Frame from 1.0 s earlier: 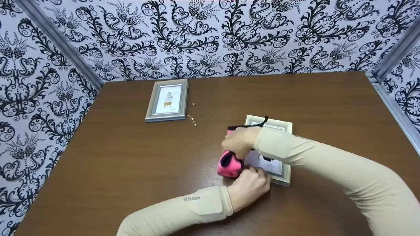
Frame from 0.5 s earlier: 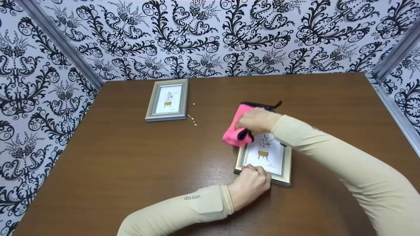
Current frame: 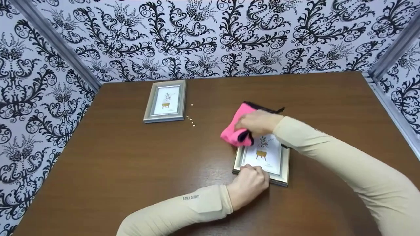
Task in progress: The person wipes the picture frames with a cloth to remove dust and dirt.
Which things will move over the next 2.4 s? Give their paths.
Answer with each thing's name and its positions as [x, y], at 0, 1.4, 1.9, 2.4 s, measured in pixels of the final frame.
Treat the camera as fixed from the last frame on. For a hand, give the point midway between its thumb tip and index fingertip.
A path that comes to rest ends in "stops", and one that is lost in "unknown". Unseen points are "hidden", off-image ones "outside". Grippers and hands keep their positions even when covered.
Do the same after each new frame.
pink cloth with black trim: [240, 125] [253, 116] [296, 109] hidden
cream picture frame with plant print: [263, 151] [263, 149] [256, 129] hidden
left hand: [259, 174] [252, 173] [244, 148] unknown
right hand: [243, 139] [258, 116] [305, 108] unknown

